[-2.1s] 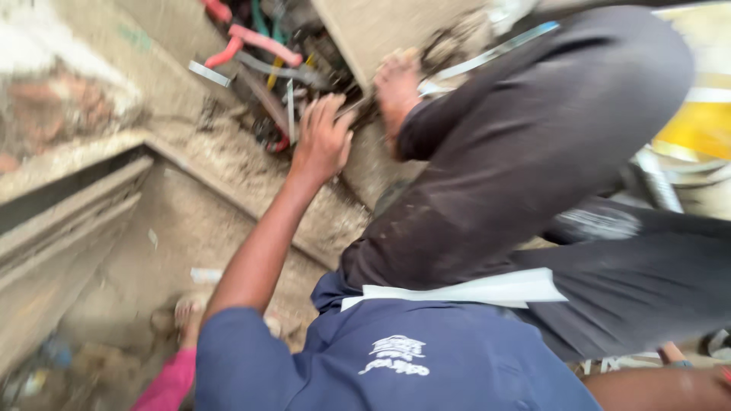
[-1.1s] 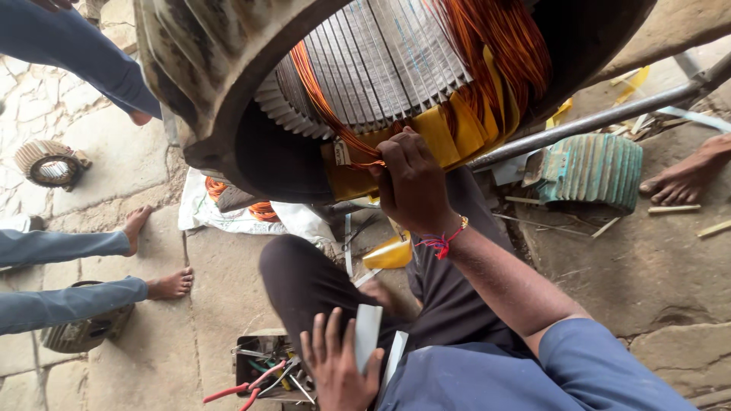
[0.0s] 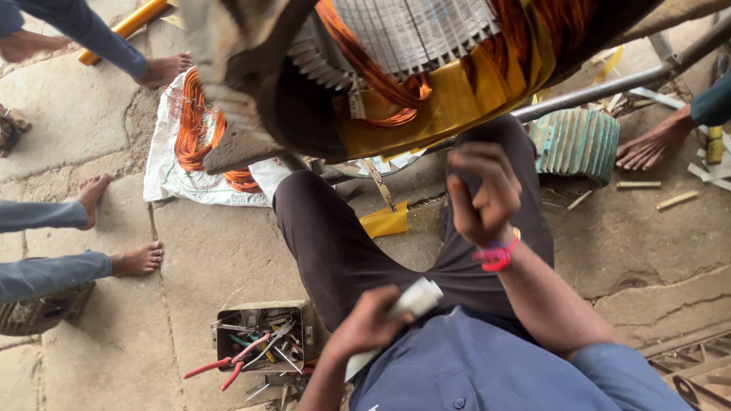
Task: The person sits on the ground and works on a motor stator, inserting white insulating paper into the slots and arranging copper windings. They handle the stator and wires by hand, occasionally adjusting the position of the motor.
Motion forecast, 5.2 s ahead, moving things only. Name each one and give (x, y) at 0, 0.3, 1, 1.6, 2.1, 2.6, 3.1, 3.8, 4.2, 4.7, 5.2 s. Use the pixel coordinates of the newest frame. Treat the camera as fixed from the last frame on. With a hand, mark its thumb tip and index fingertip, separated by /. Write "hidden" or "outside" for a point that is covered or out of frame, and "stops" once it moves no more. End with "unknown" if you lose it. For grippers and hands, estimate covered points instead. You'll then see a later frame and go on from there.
white insulating paper strip: (400, 311) (385, 239) (415, 214) (423, 208) (445, 196) (433, 204) (439, 195) (442, 226) (389, 142) (377, 131) (385, 137)
white insulating paper strip: (411, 308) (377, 236) (392, 217) (371, 222) (417, 191) (407, 190) (370, 178) (453, 67) (490, 18) outside outside
copper wire coil: (383, 86) (383, 86) (383, 86) (383, 86) (383, 86) (383, 86) (383, 86) (408, 9) (424, 27) (416, 19) (410, 15)
left hand: (412, 316)/(405, 301) (399, 227)/(388, 213) (420, 217)/(406, 215) (414, 215)/(402, 200) (434, 207)/(425, 196) (423, 203)/(410, 211) (388, 165)/(379, 162) (475, 84)/(433, 39) (488, 72)/(460, 5) (487, 63)/(470, 15) (488, 48)/(466, 16)
right hand: (452, 174)/(456, 158) (416, 251)/(421, 223) (425, 220)/(430, 219) (441, 209)/(439, 207) (451, 196)/(451, 194) (432, 217)/(430, 198) (436, 212)/(439, 193) (432, 205)/(435, 188) (402, 170)/(403, 148) (390, 169)/(391, 140) (391, 167)/(395, 131)

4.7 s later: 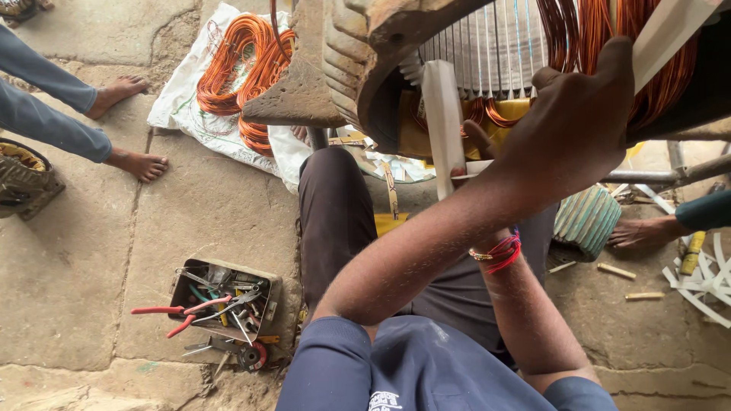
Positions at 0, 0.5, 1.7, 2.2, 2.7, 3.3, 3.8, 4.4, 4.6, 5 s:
white insulating paper strip: (447, 143) (454, 151) (433, 94) (448, 48) stops
white insulating paper strip: (645, 57) (638, 47) (635, 44) (613, 81) (530, 96) (477, 140) (523, 123) (508, 121) (501, 119) (497, 125)
copper wire coil: (562, 48) (556, 43) (566, 23) (588, 29) (586, 61) (586, 61) (586, 61) (531, 69) (540, 64) (533, 63)
left hand: (613, 115)/(620, 63) (618, 101)/(613, 64) (626, 84)/(616, 48) (635, 96)/(626, 59) (572, 87)/(571, 73) (506, 82)/(482, 91) (480, 46)/(519, 49) (475, 109)/(513, 92) (480, 111)/(514, 82) (496, 111)/(514, 71)
right hand: (453, 184)/(465, 156) (456, 182)/(473, 149) (440, 39)/(443, 8) (457, 53)/(464, 25) (530, 154)/(535, 129) (494, 201)/(543, 112) (510, 164)/(533, 122) (531, 144)/(534, 115) (521, 137)/(525, 108) (519, 144)/(517, 120)

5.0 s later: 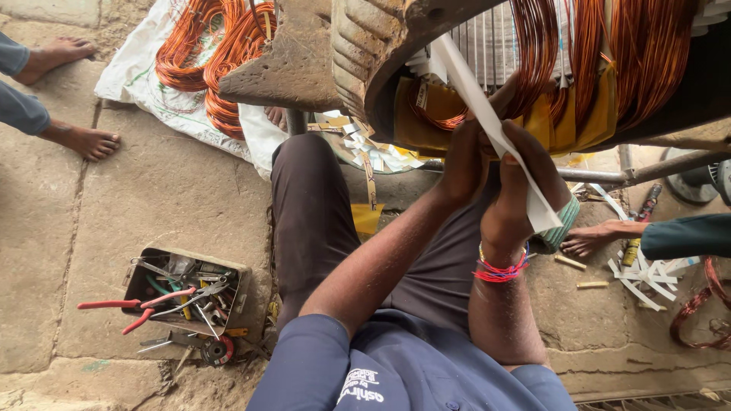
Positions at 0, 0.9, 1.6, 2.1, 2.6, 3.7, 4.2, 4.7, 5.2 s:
white insulating paper strip: (496, 130) (445, 128) (498, 91) (509, 85) (472, 117) (476, 152) (474, 185) (482, 183) (459, 132)
copper wire coil: (533, 74) (528, 85) (569, 89) stops
left hand: (491, 117)/(511, 80) (491, 133)/(505, 112) (502, 166)/(494, 139) (511, 148)/(514, 103) (455, 174)/(478, 116) (463, 174)/(461, 169) (461, 155)/(471, 130) (452, 151)/(455, 131) (470, 215)/(470, 139)
right hand: (516, 152)/(514, 127) (454, 154)/(462, 84) (517, 98)/(521, 53) (530, 73)/(502, 49) (484, 63)/(475, 41) (478, 72)/(483, 54) (474, 77)/(484, 55) (470, 68)/(474, 44) (465, 35)/(464, 19)

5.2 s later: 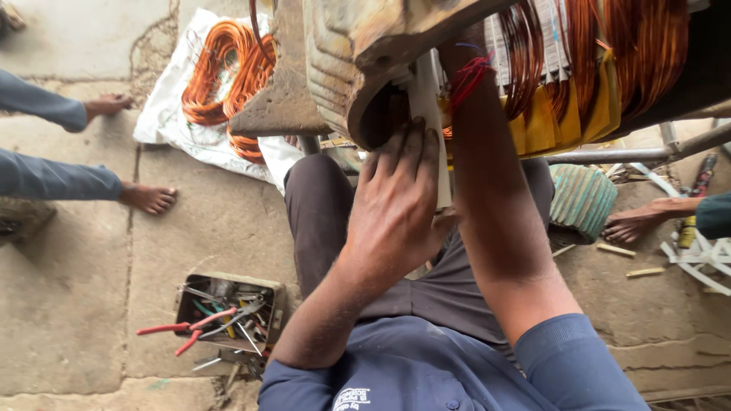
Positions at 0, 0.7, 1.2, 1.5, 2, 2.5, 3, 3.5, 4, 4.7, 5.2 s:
white insulating paper strip: (432, 120) (491, 26) (512, 1) outside outside outside (540, 45) (559, 55) (565, 68) stops
copper wire coil: (523, 74) (523, 74) (515, 58) (509, 50) (499, 39) outside (453, 37) (478, 46) (449, 61) (457, 80) (458, 79)
left hand: (441, 207)/(426, 132) (503, 125)/(525, 58) (446, 128)/(484, 41) (437, 98)/(461, 17) (460, 105)/(489, 39) (520, 113)/(516, 100) (486, 135)/(471, 124) (489, 133)/(504, 107) (466, 93)/(451, 107) (466, 119)/(446, 134) (475, 118)/(456, 125)
right hand: (432, 14)/outside (456, 13)/outside (477, 26)/outside (472, 30)/outside (459, 70)/(487, 28) (594, 125)/(574, 111) (561, 94)/(523, 83) (510, 101)/(497, 94) (469, 133)/(475, 120) (489, 106)/(483, 86) (489, 124)/(492, 96)

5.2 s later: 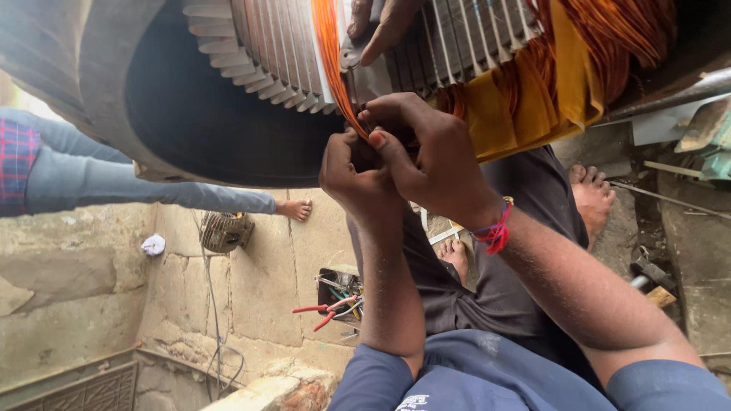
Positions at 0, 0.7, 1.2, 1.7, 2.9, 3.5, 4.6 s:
copper wire coil: (342, 97) (341, 107) (345, 110) (349, 108) (348, 127) (345, 119) (344, 96)
right hand: (378, 133)/(373, 104) (379, 144)/(370, 94) (378, 140)/(370, 88) (390, 141)/(372, 91) (392, 147)/(372, 105) (380, 145)/(371, 105) (382, 158)/(355, 89)

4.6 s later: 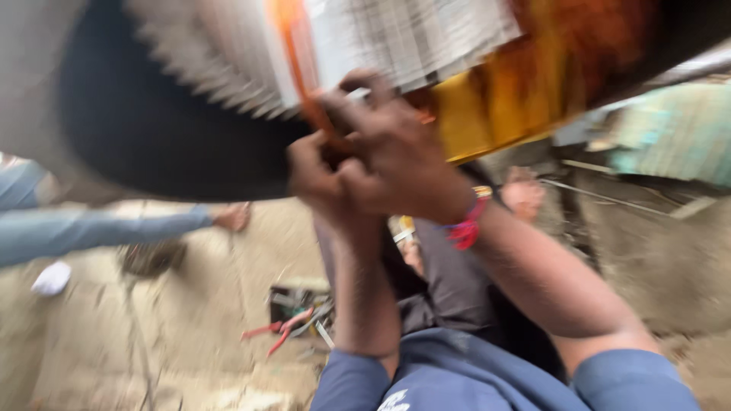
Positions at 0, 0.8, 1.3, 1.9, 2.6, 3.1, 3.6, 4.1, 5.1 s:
copper wire coil: (313, 103) (302, 59) (302, 107) (308, 109) (310, 119) (307, 117) (308, 122) stops
left hand: (356, 139)/(336, 146) (445, 78)/(415, 65) (354, 133)/(323, 127) (356, 132)/(326, 125) (343, 135)/(326, 141) (352, 135)/(327, 148) (353, 144)/(324, 147) (340, 145)/(328, 154) (345, 160)/(327, 158)
right hand: (355, 163)/(324, 95) (329, 180)/(307, 114) (343, 166)/(310, 100) (348, 162)/(336, 91) (349, 175)/(337, 106) (347, 178)/(335, 108) (348, 184)/(330, 117) (340, 162)/(329, 116) (354, 180)/(331, 127)

